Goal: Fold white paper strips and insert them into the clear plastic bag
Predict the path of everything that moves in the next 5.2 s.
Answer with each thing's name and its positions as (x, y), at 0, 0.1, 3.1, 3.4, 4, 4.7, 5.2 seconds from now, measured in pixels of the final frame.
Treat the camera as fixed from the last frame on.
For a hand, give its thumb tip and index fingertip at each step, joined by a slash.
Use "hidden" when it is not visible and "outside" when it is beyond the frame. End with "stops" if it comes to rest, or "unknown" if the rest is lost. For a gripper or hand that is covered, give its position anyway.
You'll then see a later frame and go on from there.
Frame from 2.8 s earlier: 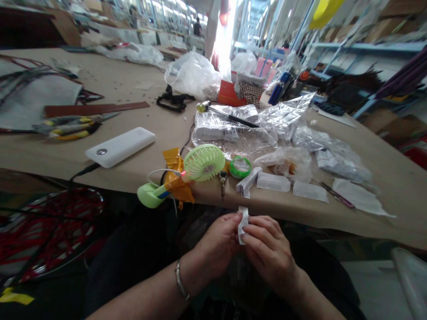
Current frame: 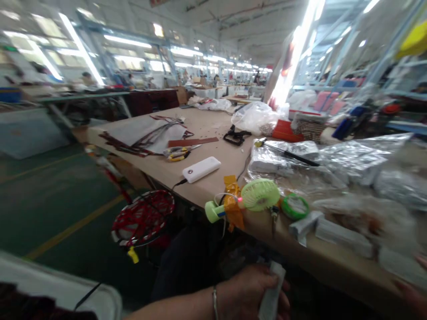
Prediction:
white paper label strip: (272, 293) (268, 292) (264, 300) (267, 293) (267, 289) (274, 311) outside
left hand: (278, 278)/(285, 289) (278, 274)/(283, 285) (275, 281)/(273, 287) (275, 281)/(276, 280) (274, 275)/(278, 279) (287, 294)/(292, 312) (294, 311)/outside

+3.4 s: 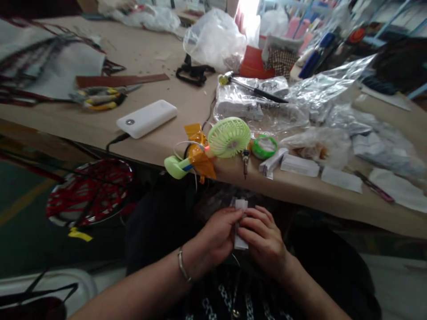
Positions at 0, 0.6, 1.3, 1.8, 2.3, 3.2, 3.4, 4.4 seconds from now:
white paper label strip: (240, 224) (240, 221) (247, 235) (250, 244) (249, 258) (245, 256) (243, 249) (242, 188)
left hand: (247, 213)/(248, 212) (246, 209)/(250, 211) (257, 220)/(261, 231) (263, 230)/(265, 239) (262, 243)/(264, 255) (255, 236)/(260, 249) (255, 231)/(257, 243) (244, 193)/(248, 196)
right hand: (247, 232)/(236, 232) (246, 229)/(237, 228) (258, 226)/(242, 209) (260, 233)/(248, 227) (257, 246)/(251, 224) (258, 236)/(252, 224) (252, 224)/(251, 227) (248, 189)/(248, 191)

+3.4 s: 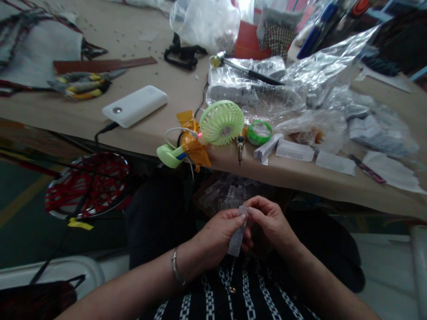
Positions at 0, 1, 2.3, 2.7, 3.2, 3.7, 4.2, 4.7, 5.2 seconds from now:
white paper label strip: (238, 232) (237, 175) (238, 168) (238, 173) hidden hidden hidden hidden hidden
white paper label strip: hidden hidden hidden hidden hidden hidden hidden (263, 183) (252, 202)
left hand: (250, 214)/(252, 226) (239, 179)/(243, 183) (235, 166)/(238, 175) (235, 171)/(237, 180) (227, 190)/(232, 186) (230, 197)/(236, 198) (239, 201)/(244, 204) (267, 178)/(271, 183) (262, 191)/(263, 194)
right hand: (247, 209)/(246, 211) (243, 175)/(243, 178) (243, 167)/(242, 171) (243, 172)/(242, 176) (263, 140)/(261, 129) (270, 165)/(269, 156) (269, 168)/(262, 162) (269, 198)/(262, 196) (282, 171)/(284, 158)

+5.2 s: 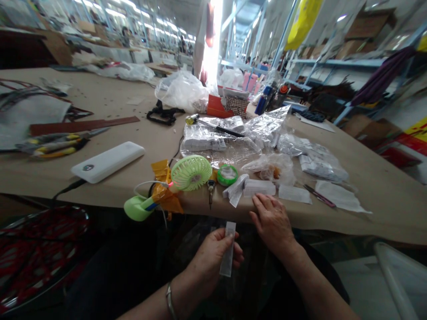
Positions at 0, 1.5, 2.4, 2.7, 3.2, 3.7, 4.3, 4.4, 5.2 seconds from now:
white paper label strip: (228, 249) (227, 249) (228, 249) (221, 250) (221, 249) (219, 251) (224, 259) (224, 262) (218, 258)
left hand: (236, 234)/(238, 237) (235, 234)/(236, 234) (235, 235)/(239, 236) (227, 237)/(227, 236) (227, 235)/(226, 234) (227, 236)/(226, 236) (233, 241)/(236, 252) (236, 245)/(238, 258) (231, 247)/(234, 250)
right hand: (253, 209)/(252, 196) (244, 249)/(236, 240) (260, 239)/(254, 236) (227, 258)/(221, 258) (228, 260)/(221, 259) (227, 261)/(217, 259) (228, 244)/(221, 226) (230, 250)/(221, 237) (226, 248)/(222, 226)

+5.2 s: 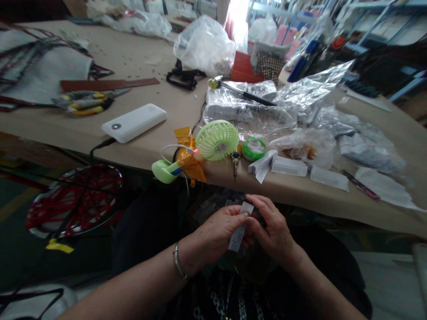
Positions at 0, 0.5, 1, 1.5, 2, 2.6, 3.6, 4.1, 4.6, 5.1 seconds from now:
white paper label strip: (240, 227) (238, 220) (234, 192) (233, 188) (233, 185) (233, 183) hidden hidden hidden hidden
white paper label strip: hidden hidden hidden hidden hidden hidden (264, 184) (249, 217) stops
left hand: (255, 219)/(257, 223) (251, 210)/(248, 225) (235, 194)/(240, 198) (231, 187)/(235, 194) (231, 185)/(234, 192) (230, 183)/(234, 190) (251, 201)/(256, 209) (258, 203)/(260, 205) (259, 205)/(264, 208) (260, 207)/(261, 208)
right hand: (249, 219)/(246, 199) (245, 205)/(246, 209) (238, 192)/(239, 196) (237, 187)/(236, 190) (237, 185)/(236, 187) (237, 184)/(236, 186) (269, 199)/(262, 194) (273, 189)/(282, 169) (281, 203)/(273, 202) (252, 229)/(244, 231)

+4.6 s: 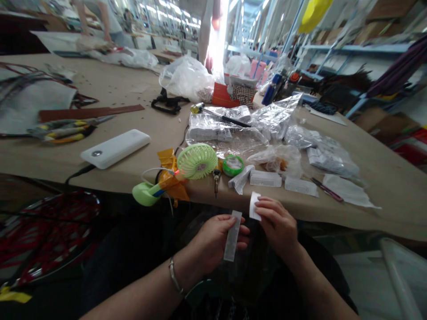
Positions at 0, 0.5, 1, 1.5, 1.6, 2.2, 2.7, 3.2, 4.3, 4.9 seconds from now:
white paper label strip: (232, 236) (229, 234) (229, 238) (228, 238) (229, 237) (224, 235) (228, 244) (226, 246) (224, 250) (221, 247)
white paper label strip: hidden hidden hidden (288, 203) (275, 206) hidden hidden hidden hidden hidden
left hand: (240, 218)/(245, 221) (240, 221)/(241, 221) (236, 221)/(239, 223) (236, 222)/(240, 224) (237, 221)/(241, 223) (231, 221)/(232, 221) (235, 224)/(241, 231) (236, 233)/(238, 241) (238, 238)/(239, 244) (232, 233)/(234, 241)
right hand: (259, 215)/(252, 214) (234, 245)/(227, 247) (282, 199)/(291, 184) (289, 207)/(284, 202) (276, 216)/(270, 212) (227, 246)/(220, 247) (237, 227)/(237, 222) (235, 233)/(230, 220) (233, 236)/(227, 222) (233, 225)/(232, 228)

